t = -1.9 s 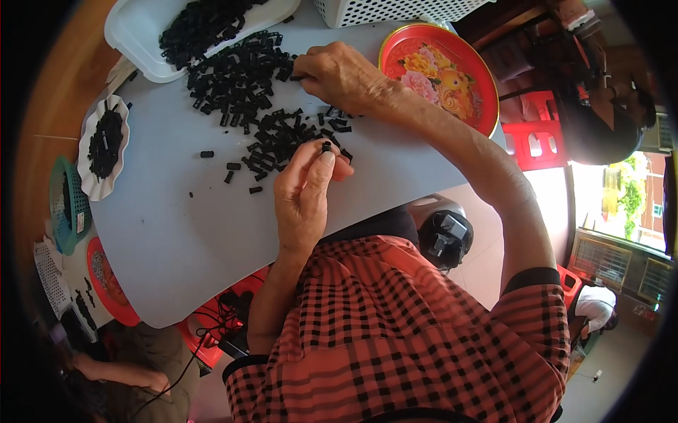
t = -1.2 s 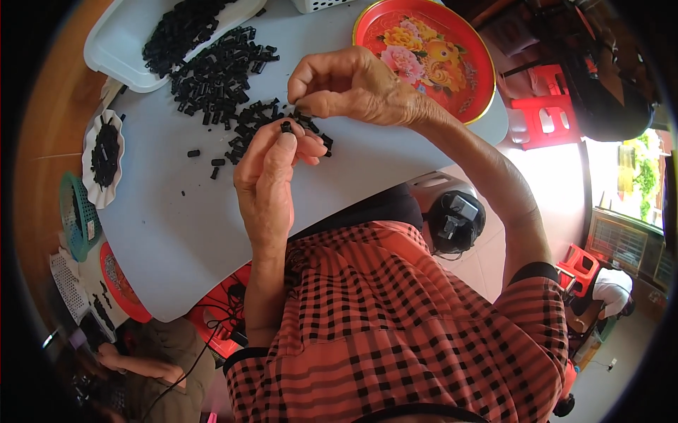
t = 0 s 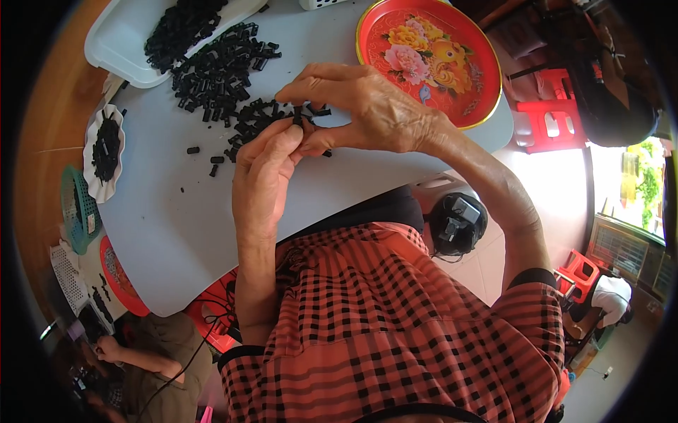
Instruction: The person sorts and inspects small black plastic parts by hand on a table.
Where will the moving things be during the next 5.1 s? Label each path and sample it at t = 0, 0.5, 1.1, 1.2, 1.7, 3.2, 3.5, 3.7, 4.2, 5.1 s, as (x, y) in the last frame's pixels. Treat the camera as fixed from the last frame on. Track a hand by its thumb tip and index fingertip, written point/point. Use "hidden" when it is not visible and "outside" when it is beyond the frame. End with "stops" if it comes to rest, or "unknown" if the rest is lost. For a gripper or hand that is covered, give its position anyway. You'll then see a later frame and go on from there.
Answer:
small black plastic part: hidden hidden hidden hidden hidden hidden hidden hidden (230, 80) (313, 132)
left hand: (287, 125)/(306, 122) (288, 116)/(303, 122) (276, 133)/(309, 130) (275, 137)/(305, 132) (278, 142)/(304, 135) (253, 136)/(264, 127) (237, 100)/(240, 82) (243, 91)/(252, 70) (221, 74)/(233, 68) (310, 136)/(320, 122)
right hand: (312, 144)/(286, 98) (309, 136)/(302, 111) (274, 13)/(269, 4) (269, 35)/(261, 28) (255, 50)/(247, 45) (283, 66)/(279, 60) (287, 120)/(280, 108) (308, 133)/(300, 119) (313, 123)/(304, 109) (399, 75)/(395, 65)

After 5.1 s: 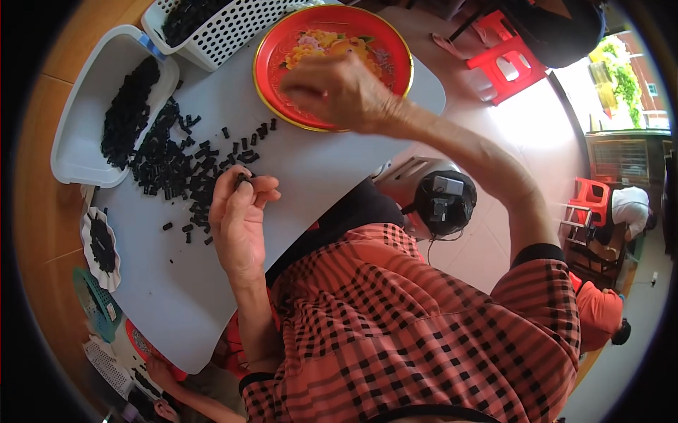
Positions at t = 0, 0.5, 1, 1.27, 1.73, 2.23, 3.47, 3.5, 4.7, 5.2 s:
small black plastic part: (243, 180) (261, 175) (264, 179) (262, 179) (262, 181) (262, 178) (256, 177) (256, 177) (239, 182) (244, 187)
left hand: (240, 185)/(247, 169) (259, 182)/(266, 166) (263, 185)/(272, 170) (262, 187)/(270, 170) (259, 188)/(267, 172) (260, 184)/(268, 171) (261, 179)/(267, 164) (261, 179)/(267, 165) (237, 191)/(247, 174) (238, 195)/(252, 186)
right hand: (298, 97)/(291, 89) (366, 47)/(367, 44) (366, 50)/(365, 46) (366, 59)/(367, 56) (336, 76)/(328, 72) (319, 83)/(315, 80) (262, 169)/(254, 170) (262, 170)/(253, 170) (232, 175)/(222, 175) (242, 177)/(236, 176)

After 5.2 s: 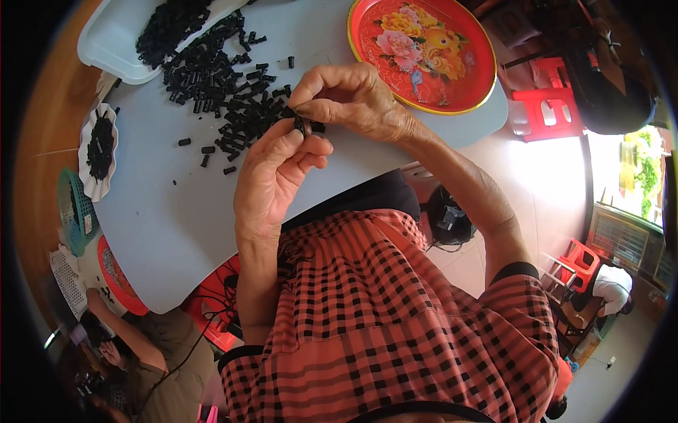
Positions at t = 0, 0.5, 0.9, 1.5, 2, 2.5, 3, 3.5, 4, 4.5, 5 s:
small black plastic part: (301, 125) (303, 125) (294, 115) (299, 118) (296, 110) hidden hidden hidden hidden hidden hidden
small black plastic part: hidden hidden hidden hidden hidden hidden hidden hidden (248, 85) (267, 116) (259, 121)
left hand: (290, 130)/(308, 127) (293, 129)/(307, 118) (289, 125)/(300, 116) (287, 122)/(307, 120) (276, 112)/(304, 102) (248, 125)/(279, 114) (262, 131)/(281, 120) (265, 132)/(282, 122) (254, 130)/(265, 117) (249, 115)/(257, 108) (278, 120)/(271, 110)
right hand: (304, 113)/(297, 110) (304, 121)/(299, 110) (299, 144)/(281, 101) (302, 146)/(286, 104) (304, 126)/(293, 93) (263, 16)/outside (264, 51)/(261, 48) (274, 64)/(272, 61) (262, 88)/(260, 77) (278, 126)/(274, 113) (365, 48)/(368, 46)

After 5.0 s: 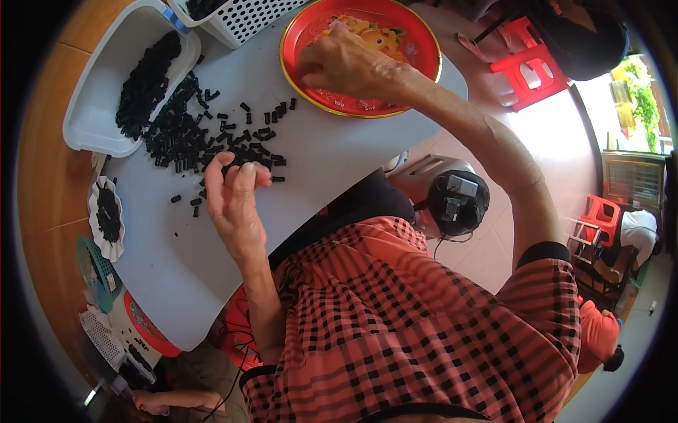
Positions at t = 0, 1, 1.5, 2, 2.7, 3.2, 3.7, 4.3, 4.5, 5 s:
small black plastic part: (230, 169) (254, 163) (239, 172) (232, 169) (242, 161) (245, 158) (232, 163) (242, 145) hidden hidden
left hand: (244, 165)/(238, 156) (263, 164)/(225, 141) (240, 176)/(242, 165) (232, 176)/(242, 165) (236, 168)/(254, 165) (234, 162)/(251, 157) (229, 172)/(236, 163) (230, 148)/(254, 137) (211, 164)/(244, 148) (216, 170)/(242, 158)
right hand: (309, 73)/(312, 70) (259, 155)/(251, 148) (241, 123)/(239, 116) (248, 109)/(248, 101) (237, 144)/(228, 147) (239, 146)/(232, 146) (246, 186)/(217, 157) (252, 153)/(235, 131) (201, 20)/outside (202, 85)/(201, 82)

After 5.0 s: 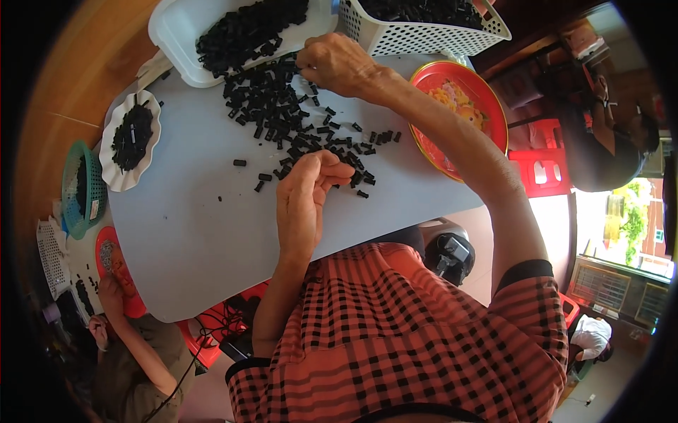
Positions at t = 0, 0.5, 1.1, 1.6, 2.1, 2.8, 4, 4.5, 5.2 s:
small black plastic part: hidden hidden (309, 106) (307, 161) (318, 167) (330, 169) (357, 178) (341, 176) (337, 175)
left hand: (310, 159)/(336, 159) (313, 163)/(335, 162) (322, 161)/(327, 153) (304, 165)/(311, 161) (317, 172)/(330, 170) (329, 173)/(342, 171) (355, 181)/(361, 178) (346, 179)/(342, 165) (345, 178)/(342, 169)
right hand: (309, 69)/(308, 65) (302, 77)/(311, 75) (317, 112)/(310, 104) (326, 157)/(323, 151) (438, 136)/(436, 128) (434, 120)/(438, 114) (364, 169)/(361, 161) (355, 164)/(354, 159) (351, 167)/(349, 158)

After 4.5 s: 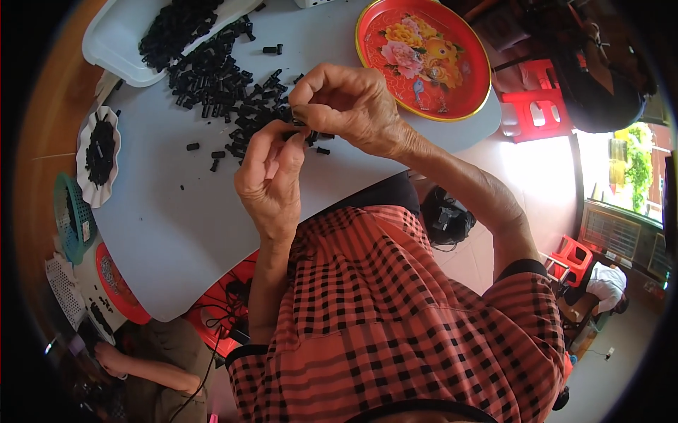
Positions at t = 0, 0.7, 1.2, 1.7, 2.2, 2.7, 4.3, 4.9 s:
small black plastic part: (290, 135) (289, 135) (274, 133) (281, 128) (283, 126) (284, 129) (278, 132) (310, 65)
left hand: (296, 137)/(291, 123) (297, 137)/(295, 128) (280, 137)/(286, 124) (284, 132)/(290, 121) (278, 133)/(300, 127) (275, 135)/(297, 138) (269, 139)/(289, 138) (259, 119)/(295, 111)
right hand: (300, 118)/(298, 113) (301, 123)/(298, 113) (297, 50)/(288, 48) (295, 68)/(291, 60) (282, 115)/(276, 114) (283, 115)/(274, 116) (284, 155)/(267, 121) (312, 77)/(311, 50)

